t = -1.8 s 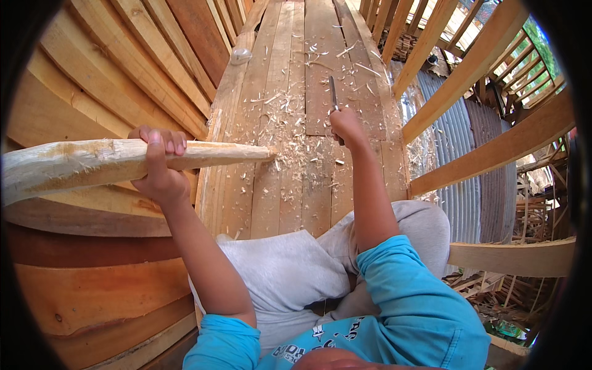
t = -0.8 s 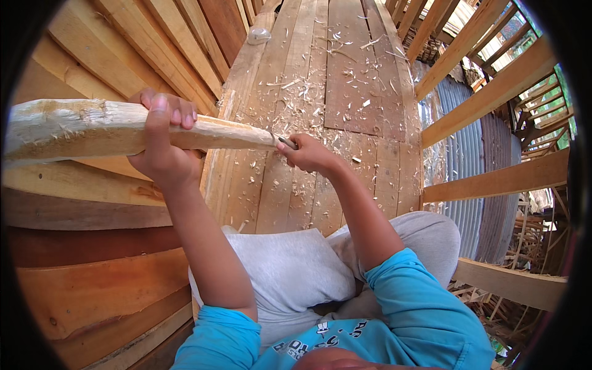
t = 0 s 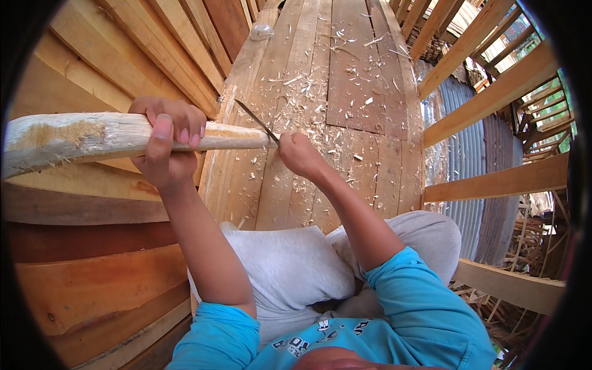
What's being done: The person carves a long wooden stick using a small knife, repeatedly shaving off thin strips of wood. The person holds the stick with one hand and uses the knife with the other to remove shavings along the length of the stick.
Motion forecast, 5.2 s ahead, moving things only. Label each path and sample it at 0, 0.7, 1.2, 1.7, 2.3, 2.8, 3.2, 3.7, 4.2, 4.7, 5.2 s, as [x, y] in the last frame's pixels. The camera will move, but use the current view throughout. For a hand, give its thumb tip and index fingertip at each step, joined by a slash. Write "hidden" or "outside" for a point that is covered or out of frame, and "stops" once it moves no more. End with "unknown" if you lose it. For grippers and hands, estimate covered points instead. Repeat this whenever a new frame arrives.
long wooden stick: [130, 135] [140, 142] [143, 113] [152, 117] [132, 118] [129, 120] [127, 121] [130, 117] [127, 115] [130, 124] [132, 127]
small knife: [265, 129] [271, 138] [281, 129] [276, 130] [263, 127] [254, 126] [266, 128] [287, 136] [259, 126] [254, 128] [265, 130]
left hand: [166, 124]/[156, 123] [197, 129]/[176, 132] [196, 94]/[177, 98] [200, 100]/[179, 104] [166, 84]/[155, 95] [165, 89]/[156, 99] [162, 93]/[151, 101] [166, 85]/[154, 95] [163, 83]/[149, 90] [162, 99]/[156, 104] [161, 97]/[158, 103]
right hand: [281, 132]/[286, 155] [286, 146]/[289, 152] [296, 136]/[295, 152] [291, 143]/[292, 150] [280, 133]/[280, 148] [274, 132]/[281, 155] [274, 135]/[281, 153] [291, 140]/[296, 155] [271, 140]/[280, 154] stops

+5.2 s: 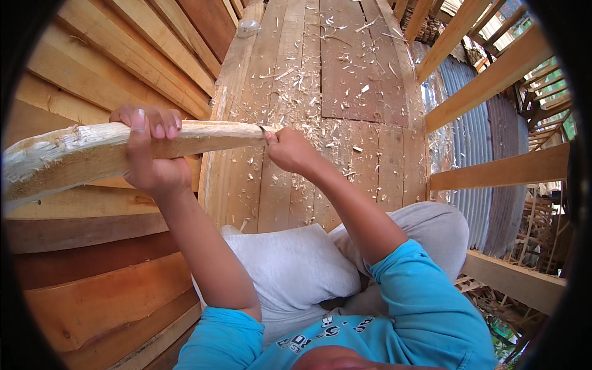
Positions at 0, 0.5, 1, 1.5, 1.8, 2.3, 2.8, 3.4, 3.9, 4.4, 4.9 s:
long wooden stick: [113, 149] [113, 150] [115, 145] [117, 145] [128, 145] [128, 151] [131, 152] [121, 157] [113, 143] [117, 144] [123, 131]
small knife: [261, 128] [260, 130] [304, 116] [274, 118] [285, 126] [284, 117] [275, 119] [283, 109] [272, 129] [261, 124] [263, 122]
left hand: [137, 114]/[136, 121] [136, 115]/[136, 119] [143, 115]/[139, 119] [146, 114]/[143, 121] [167, 119]/[156, 124] [162, 133]/[151, 133] [168, 137]/[156, 137] [152, 141]/[146, 139] [139, 105]/[136, 111] [145, 97]/[134, 109] [153, 90]/[141, 105]
right hand: [270, 136]/[278, 146] [266, 139]/[276, 151] [301, 124]/[311, 127] [282, 126]/[299, 141] [285, 124]/[300, 144] [290, 118]/[299, 141] [280, 123]/[299, 145] [290, 117]/[304, 136] [279, 138]/[284, 145] [280, 126]/[281, 147] [278, 126]/[277, 143]

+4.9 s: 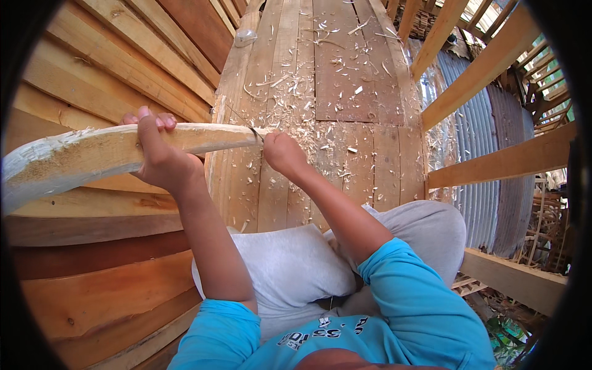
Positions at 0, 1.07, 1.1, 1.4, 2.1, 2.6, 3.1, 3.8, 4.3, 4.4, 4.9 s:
long wooden stick: [124, 148] [118, 161] [118, 164] [124, 162] [126, 153] [131, 159] [133, 161] [140, 149] [131, 159] [134, 149] [142, 159]
small knife: [254, 132] [228, 136] [219, 139] [221, 138] [247, 131] [236, 133] [239, 135] [274, 132] [242, 133] [278, 131] [253, 131]
left hand: [145, 113]/[137, 125] [147, 123]/[136, 134] [148, 123]/[136, 134] [152, 122]/[138, 134] [149, 119]/[136, 130] [161, 120]/[144, 130] [160, 117]/[146, 130] [170, 113]/[152, 120] [157, 122]/[141, 130] [156, 119]/[141, 128] [169, 117]/[147, 127]
right hand: [267, 135]/[269, 150] [254, 136]/[256, 154] [254, 136]/[256, 154] [251, 134]/[254, 151] [260, 132]/[263, 150] [259, 131]/[262, 149] [261, 132]/[263, 150] [274, 134]/[276, 145] [264, 140]/[270, 149] [271, 138]/[277, 145] [271, 138]/[276, 147]

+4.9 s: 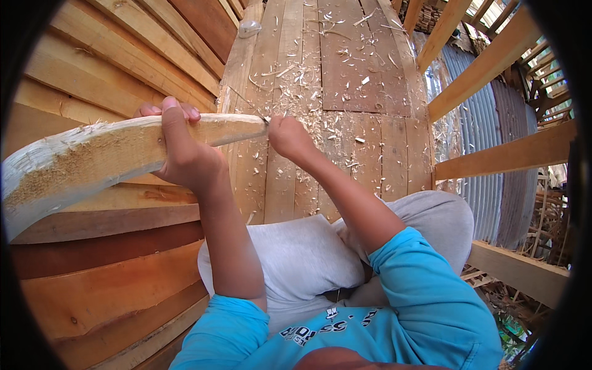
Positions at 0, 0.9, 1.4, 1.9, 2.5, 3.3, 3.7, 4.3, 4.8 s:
long wooden stick: [148, 143] [154, 143] [149, 147] [149, 146] [144, 151] [125, 154] [125, 156] [146, 147] [139, 154]
small knife: [263, 118] [283, 117] [271, 119] [280, 119] [268, 118] [297, 99] [274, 108] [276, 112] [281, 112]
left hand: [179, 99]/[154, 110] [177, 101]/[162, 111] [169, 104]/[159, 115] [169, 106]/[157, 118] [173, 106]/[155, 116] [150, 115]/[137, 125] [147, 115]/[136, 125] [175, 102]/[153, 115] [169, 113]/[146, 120]
right hand: [281, 126]/[285, 134] [286, 127]/[288, 132] [281, 117]/[281, 135] [278, 117]/[280, 136] [280, 124]/[282, 135] [303, 113]/[306, 127] [276, 122]/[284, 140] [283, 117]/[296, 134] [284, 109]/[306, 128]

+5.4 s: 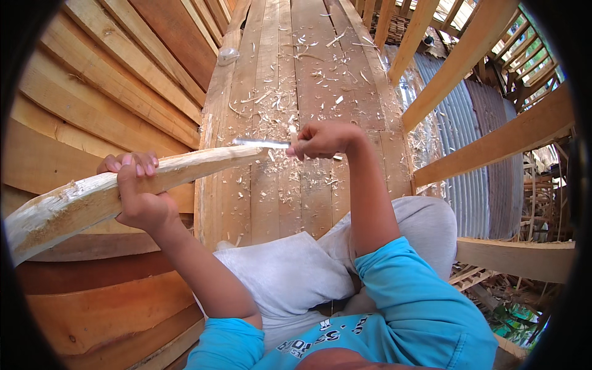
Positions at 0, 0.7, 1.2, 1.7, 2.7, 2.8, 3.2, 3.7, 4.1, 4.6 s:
long wooden stick: [111, 194] [115, 180] [112, 175] [129, 149] [189, 96] [202, 88] [192, 103] [202, 97] [200, 118] [146, 136]
small knife: [273, 144] [245, 152] [230, 154] [249, 147] [240, 120] [277, 152] [254, 147] [247, 126] [233, 127] [220, 138]
left hand: [130, 157]/[119, 165] [140, 143]/[128, 152] [135, 141]/[125, 150] [163, 120]/[145, 125] [204, 69]/[194, 65] [210, 63]/[200, 60] [210, 62]/[199, 59] [202, 61]/[193, 59] [197, 76]/[183, 71] [171, 112]/[159, 114]
right hand: [290, 135]/[305, 146] [258, 158]/[264, 172] [252, 152]/[260, 171] [264, 150]/[272, 167] [255, 142]/[258, 153] [270, 154]/[273, 161] [262, 148]/[267, 160] [254, 143]/[259, 154] [244, 145]/[250, 157] [234, 153]/[242, 161]

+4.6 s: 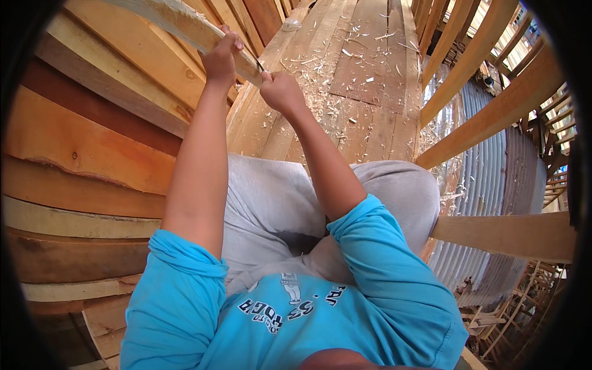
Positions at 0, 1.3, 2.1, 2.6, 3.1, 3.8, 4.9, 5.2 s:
long wooden stick: [213, 43] [224, 40] [244, 29] [245, 22] [225, 28] [226, 27] [214, 29] [209, 30]
small knife: [260, 68] [270, 73] [282, 54] [289, 74] [277, 83] [298, 108] [281, 83] [277, 86]
left hand: [234, 34]/[226, 33] [243, 31]/[234, 26] [264, 28]/[256, 23] [264, 25]/[255, 20] [254, 25]/[245, 23] [250, 28]/[240, 23] [241, 29]/[224, 16] [240, 28]/[232, 27]
right hand: [266, 80]/[270, 90] [277, 85]/[282, 97] [285, 74]/[288, 86] [289, 83]/[292, 95] [285, 86]/[291, 101] [291, 105]/[294, 115] [286, 90]/[288, 103] [284, 85]/[289, 95]

